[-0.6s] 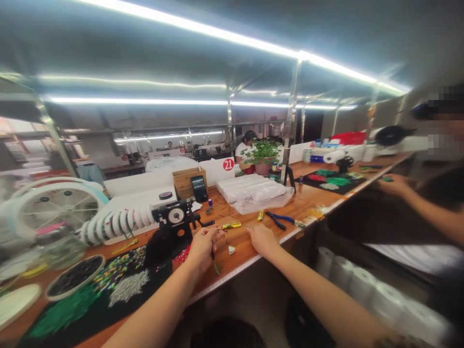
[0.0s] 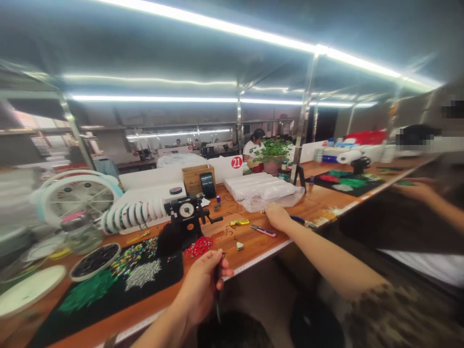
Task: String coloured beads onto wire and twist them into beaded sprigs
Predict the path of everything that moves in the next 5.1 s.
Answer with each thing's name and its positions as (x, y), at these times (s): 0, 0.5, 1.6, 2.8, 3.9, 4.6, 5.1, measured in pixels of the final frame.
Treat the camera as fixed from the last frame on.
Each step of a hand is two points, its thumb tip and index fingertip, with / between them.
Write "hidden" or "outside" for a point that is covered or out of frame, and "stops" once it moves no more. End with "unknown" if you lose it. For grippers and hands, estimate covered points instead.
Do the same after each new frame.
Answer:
yellow lighter: (263, 243) (253, 281) hidden hidden (260, 312) (267, 215) (274, 233)
thin black needle tool: (219, 285) (229, 310) hidden hidden (240, 328) (217, 333) (187, 340)
left hand: (224, 252)/(223, 259) (239, 287)/(236, 304) (238, 306)/(238, 317) unknown
right hand: (262, 213)/(263, 209) (250, 290)/(251, 300) (243, 298)/(237, 315) (242, 296)/(234, 314) (262, 294)/(250, 321) (262, 207)/(263, 207) (212, 315)/(203, 332)

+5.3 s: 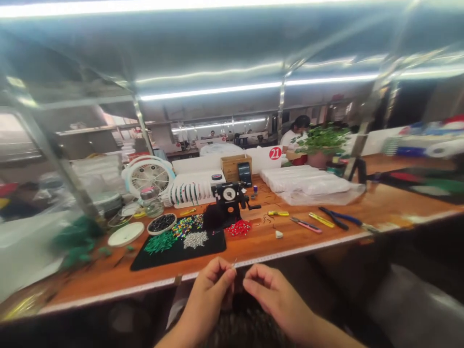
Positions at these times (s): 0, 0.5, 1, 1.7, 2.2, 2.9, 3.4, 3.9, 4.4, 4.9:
thin black needle tool: hidden hidden hidden (216, 256) (214, 243) (211, 241) stops
wire with green beads: hidden hidden hidden hidden hidden hidden (244, 286) (234, 274) (233, 272) (238, 270)
left hand: (240, 267)/(231, 279) (233, 277)/(229, 289) (238, 280)/(236, 287) (218, 263)/(221, 263) (223, 248)/(226, 243) (215, 274)/(214, 287) (212, 275)/(211, 274) (232, 288)/(236, 289) (232, 282)/(235, 289) (240, 287)/(237, 292)
right hand: (243, 281)/(249, 293) (244, 294)/(248, 301) (247, 293)/(241, 293) (259, 264)/(257, 264) (247, 270)/(246, 274) (244, 300)/(242, 299) (249, 283)/(255, 301) (243, 280)/(250, 287) (231, 255)/(243, 270) (231, 257)/(249, 263)

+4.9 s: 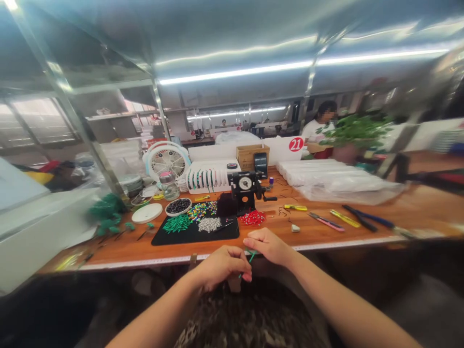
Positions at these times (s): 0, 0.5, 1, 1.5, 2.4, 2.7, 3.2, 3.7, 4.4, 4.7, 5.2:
wire with green beads: (251, 255) (258, 248) (258, 246) (259, 247) (258, 245) (253, 260) (256, 266) (253, 273) (255, 270) (247, 276) hidden
left hand: (252, 271)/(249, 274) (247, 280)/(243, 280) (248, 273)/(247, 280) (248, 271)/(248, 278) (248, 273)/(251, 279) (255, 269)/(249, 273) (255, 286)/(253, 284) (257, 286)/(249, 287) (256, 294)/(253, 296) (255, 289)/(249, 293) (258, 292)/(256, 283)
right hand: (244, 242)/(261, 250) (252, 230)/(267, 243) (252, 230)/(265, 243) (250, 231)/(265, 242) (250, 230)/(265, 243) (242, 244)/(259, 260) (247, 242)/(261, 264) (244, 248)/(258, 273) (246, 248)/(261, 270) (241, 255)/(247, 283) (237, 262)/(253, 282)

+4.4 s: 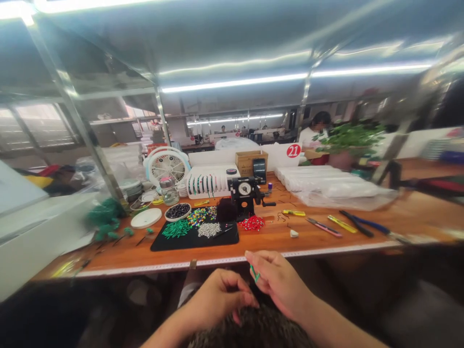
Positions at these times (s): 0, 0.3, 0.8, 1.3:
wire with green beads: (256, 276) (248, 281) hidden hidden
left hand: (256, 300)/(254, 302) (256, 294)/(250, 298) (258, 297)/(257, 288) (258, 295)/(257, 293)
right hand: (247, 253)/(261, 275) (241, 260)/(248, 288) (238, 267)/(254, 288) (239, 264)/(254, 285)

